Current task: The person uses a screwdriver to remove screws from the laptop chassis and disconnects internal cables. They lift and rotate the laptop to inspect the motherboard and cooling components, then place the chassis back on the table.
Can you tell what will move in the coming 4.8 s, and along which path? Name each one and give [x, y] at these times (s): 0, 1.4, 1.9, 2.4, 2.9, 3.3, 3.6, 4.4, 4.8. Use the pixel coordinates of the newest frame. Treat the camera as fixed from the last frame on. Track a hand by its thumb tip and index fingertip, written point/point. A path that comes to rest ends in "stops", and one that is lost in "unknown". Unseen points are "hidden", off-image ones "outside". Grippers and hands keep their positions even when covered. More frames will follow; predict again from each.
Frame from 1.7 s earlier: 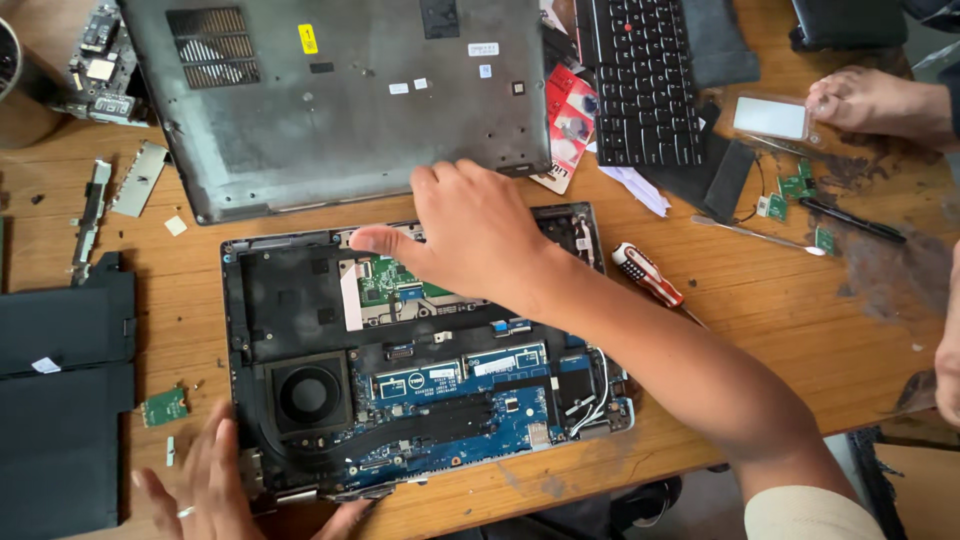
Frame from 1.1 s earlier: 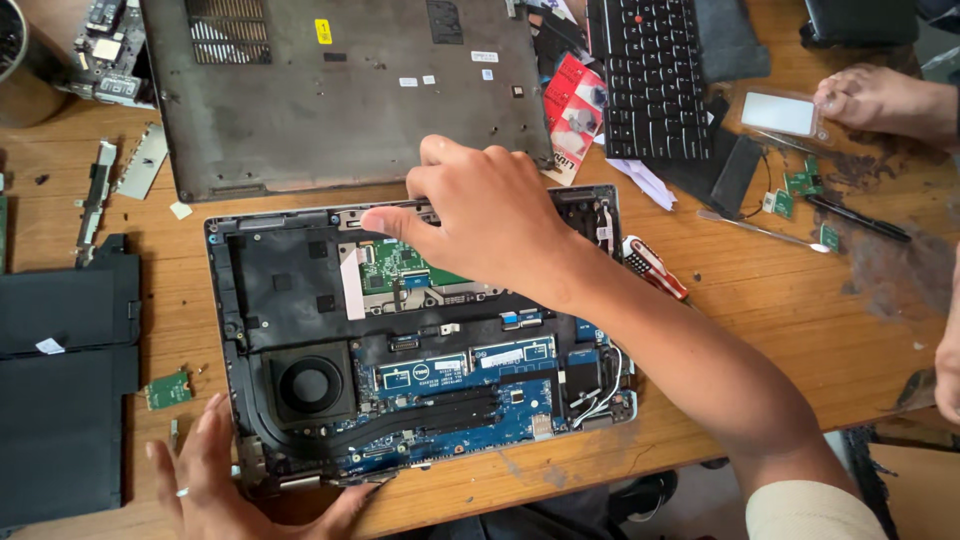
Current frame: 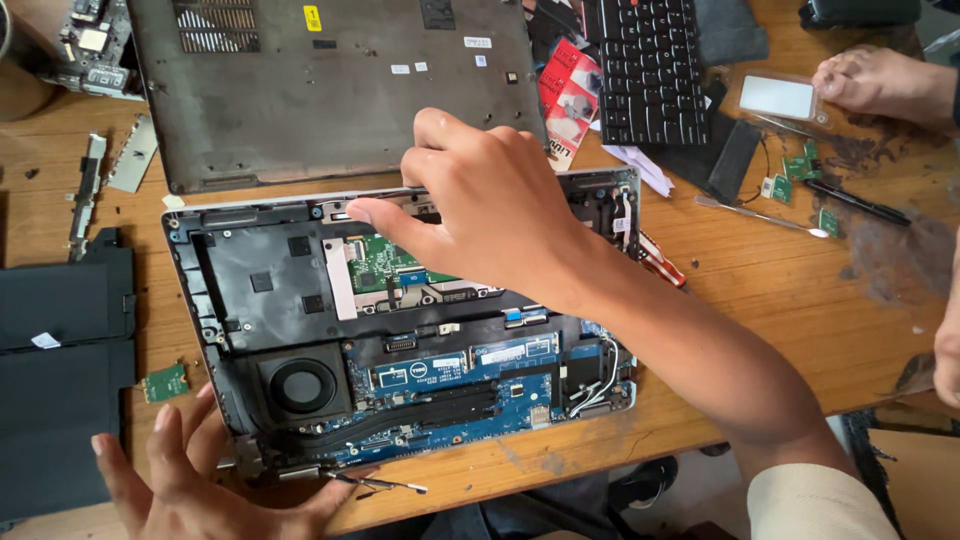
open laptop chassis with exposed motherboard: [413, 324] [406, 353] [406, 350] [418, 322] [419, 329] [423, 334] [419, 347] [430, 340] [437, 336]
left hand: [329, 464]/[178, 401] [344, 463]/[254, 377] [359, 474]/[274, 389] [344, 473]/[218, 409] [346, 486]/[202, 410] [339, 487]/[214, 404] [346, 509]/[209, 411] [228, 366]/[205, 357] [217, 374]/[200, 359]
right hand: [354, 219]/[432, 196] [346, 305]/[447, 257] [345, 295]/[443, 248] [365, 229]/[441, 200] [365, 218]/[420, 197] [378, 226]/[415, 207] [409, 234]/[435, 205] [570, 275]/[606, 252] [598, 269]/[629, 244]

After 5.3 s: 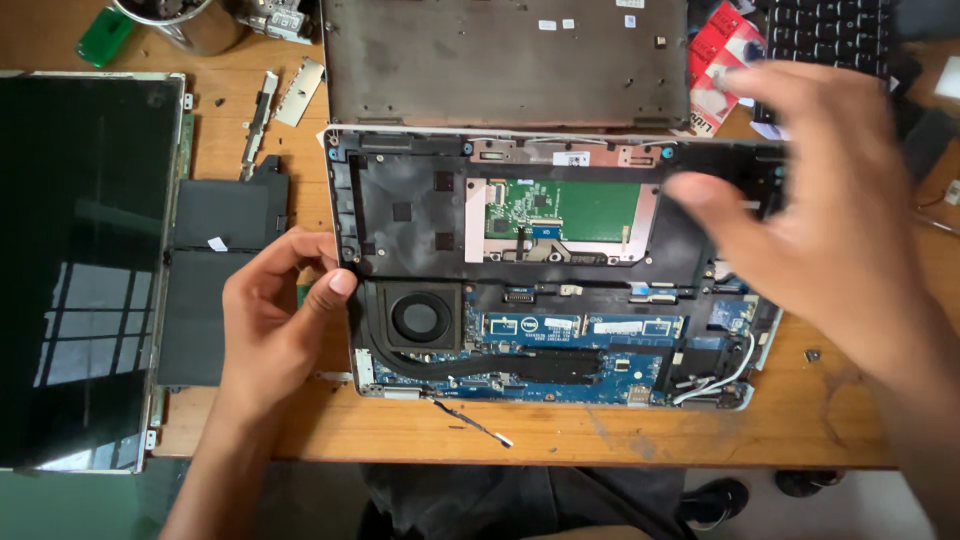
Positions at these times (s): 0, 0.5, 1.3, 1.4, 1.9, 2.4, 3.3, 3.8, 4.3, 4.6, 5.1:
open laptop chassis with exposed motherboard: [558, 276] [569, 270] [569, 284] [569, 285] [557, 294] [550, 322] [573, 274] [565, 275] [551, 274] [566, 273] [571, 283]
left hand: [354, 274]/[345, 268] [335, 220]/[352, 198] [380, 224]/[401, 190] [384, 228]/[410, 178] [388, 234]/[410, 174] [394, 213]/[401, 167] [391, 229]/[407, 188] [352, 244]/[370, 222] [364, 238]/[382, 230] [359, 250]/[371, 223] [352, 277]/[360, 239]
right hand: [673, 180]/[734, 86] [514, 147]/[578, 138] [537, 180]/[615, 167] [537, 183]/[619, 168] [541, 204]/[627, 177] [530, 277]/[644, 239] [539, 176]/[611, 154] [531, 149]/[583, 137] [751, 241]/[794, 181] [763, 303]/[767, 250] [794, 327]/[816, 268]

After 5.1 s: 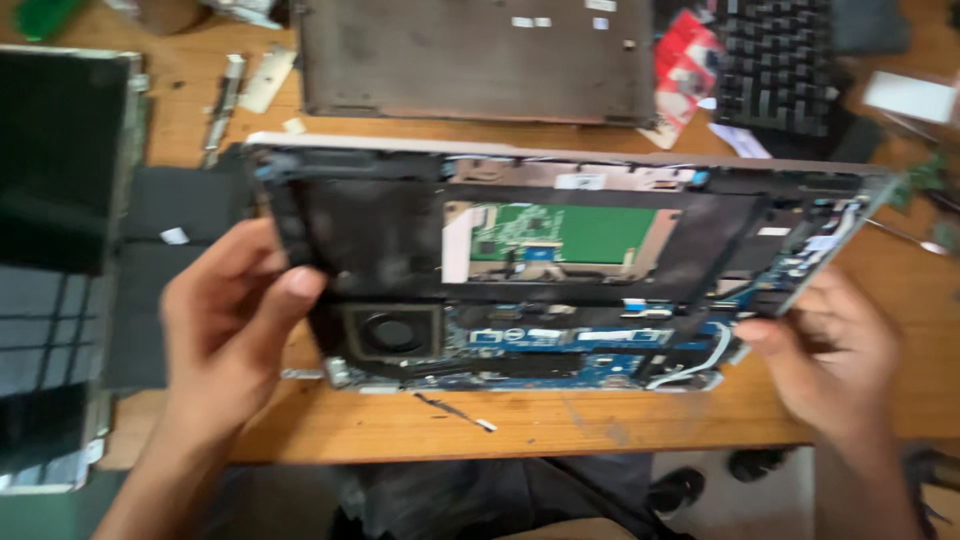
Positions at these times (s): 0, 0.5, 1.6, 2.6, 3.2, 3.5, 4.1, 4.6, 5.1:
open laptop chassis with exposed motherboard: [540, 282] [539, 284] [535, 300] [527, 274] [536, 279] [541, 268] [535, 255] [528, 263] [516, 259]
left hand: [312, 276]/[320, 236] [331, 334]/[329, 269] [319, 386]/[324, 303] [336, 382]/[311, 348] [340, 372]/[322, 329] [323, 369]/[316, 314] [326, 346]/[298, 335] [322, 347]/[303, 333] [332, 340]/[304, 334]
right hand: [748, 324]/[768, 268] [719, 375]/[737, 317] [711, 371]/[744, 312] [705, 366]/[709, 298] [703, 367]/[703, 309] [691, 359]/[693, 301] [691, 365]/[686, 314] [680, 373]/[686, 320] [687, 364]/[714, 319]

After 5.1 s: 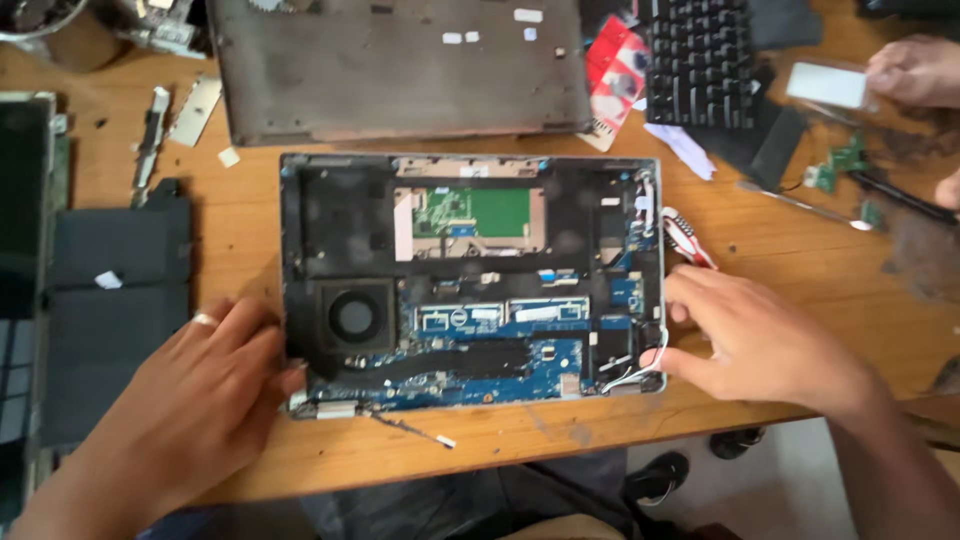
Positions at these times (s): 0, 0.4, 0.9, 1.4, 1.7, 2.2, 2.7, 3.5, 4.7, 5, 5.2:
open laptop chassis with exposed motherboard: [474, 282] [477, 295] [467, 300] [479, 291] stops
thin metal pry tool: [807, 204] [807, 204] [807, 204] [792, 194] [873, 168] [676, 367] [669, 373] [670, 372] [697, 411] [653, 427] [645, 421]
left hand: [297, 380]/[267, 376] [308, 394]/[282, 381] [309, 400]/[262, 405] [317, 365]/[271, 365] [348, 395]/[316, 386] [516, 439]/[503, 401] [520, 413]/[547, 352] [521, 415]/[545, 352] [499, 253]/[481, 180] [545, 230]/[513, 192] [548, 229]/[511, 198]
right hand: [650, 365]/[671, 319] [654, 369]/[672, 322] [791, 189]/[800, 178] [803, 207]/[810, 200] [849, 190]/[847, 181] [659, 404]/[661, 370] [652, 409]/[667, 389] [651, 406]/[665, 390] [635, 422]/[672, 402] [598, 413]/[635, 413] [605, 412]/[611, 409]

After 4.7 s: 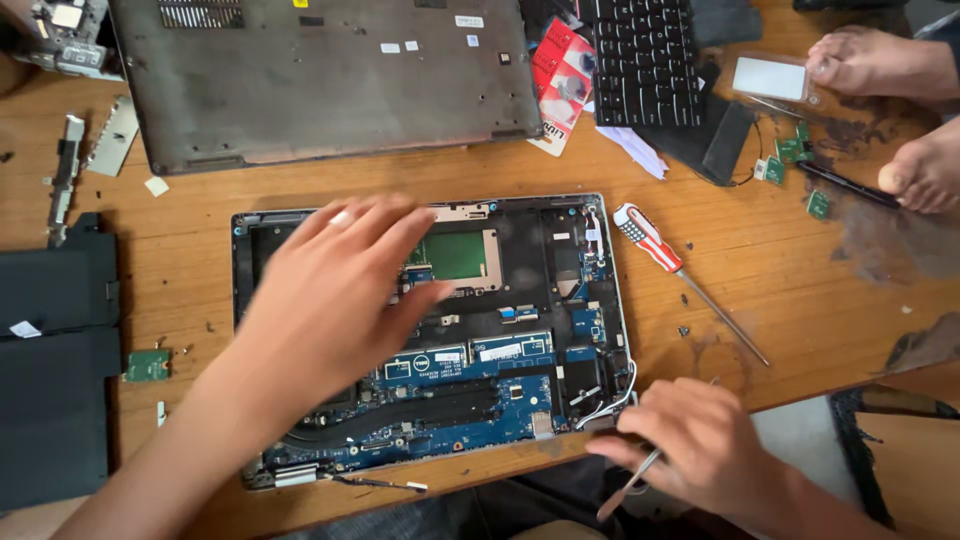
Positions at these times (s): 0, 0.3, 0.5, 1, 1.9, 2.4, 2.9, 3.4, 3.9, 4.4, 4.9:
open laptop chassis with exposed motherboard: [430, 333] [434, 331] [432, 331] [430, 328] [432, 321] [435, 321] [433, 314] [436, 323] [429, 334] stops
thin metal pry tool: [654, 455] [608, 472] [599, 466] [601, 453] [650, 456] [640, 415] [646, 410] [642, 402] [636, 384] [767, 300] [743, 253]
left hand: [445, 289]/[422, 211] [496, 254]/[461, 215] [499, 253]/[459, 221] [497, 254]/[460, 207] [515, 245]/[477, 189] [514, 239]/[476, 182] [513, 237]/[478, 178] [511, 244]/[482, 184] [492, 245]/[465, 190] [492, 251]/[461, 192] [492, 239]/[450, 188]
right hand: [596, 448]/[632, 427] [559, 441]/[596, 440] [566, 439]/[571, 438] [554, 435]/[581, 422] [618, 426]/[624, 396] [644, 415]/[631, 398] [646, 407]/[628, 390] [624, 420]/[624, 415] [622, 410]/[635, 391] [773, 296]/[758, 323] [714, 259]/[736, 260]

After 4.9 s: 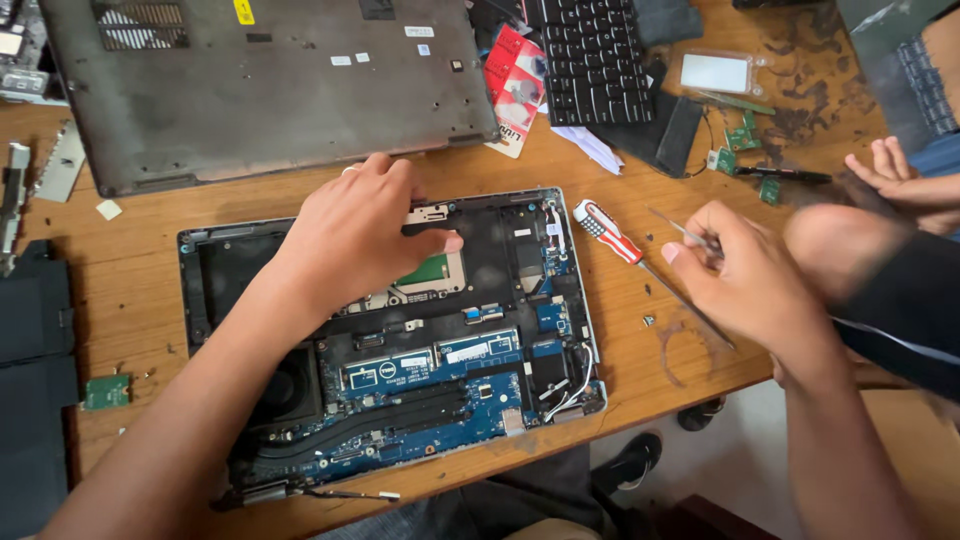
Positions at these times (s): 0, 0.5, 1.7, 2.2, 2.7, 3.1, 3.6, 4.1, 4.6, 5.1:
thin metal pry tool: [702, 241] hidden [680, 258] stops
left hand: [453, 243]/[409, 195] [405, 227]/[355, 212] [168, 346]/[175, 318] [156, 346]/[139, 313] [181, 355]/[166, 323] [215, 424]/[201, 378] [217, 433]/[193, 386] [215, 430]/[186, 390] [205, 425]/[180, 373] [196, 422]/[175, 378]
right hand: [675, 249]/[697, 249] [609, 267]/[614, 248] [563, 284]/[565, 241] [566, 304]/[582, 226] [578, 323]/[571, 273] [583, 346]/[573, 278] [588, 352]/[591, 262] [589, 347]/[595, 259] [594, 352]/[597, 259] [623, 350]/[605, 272]

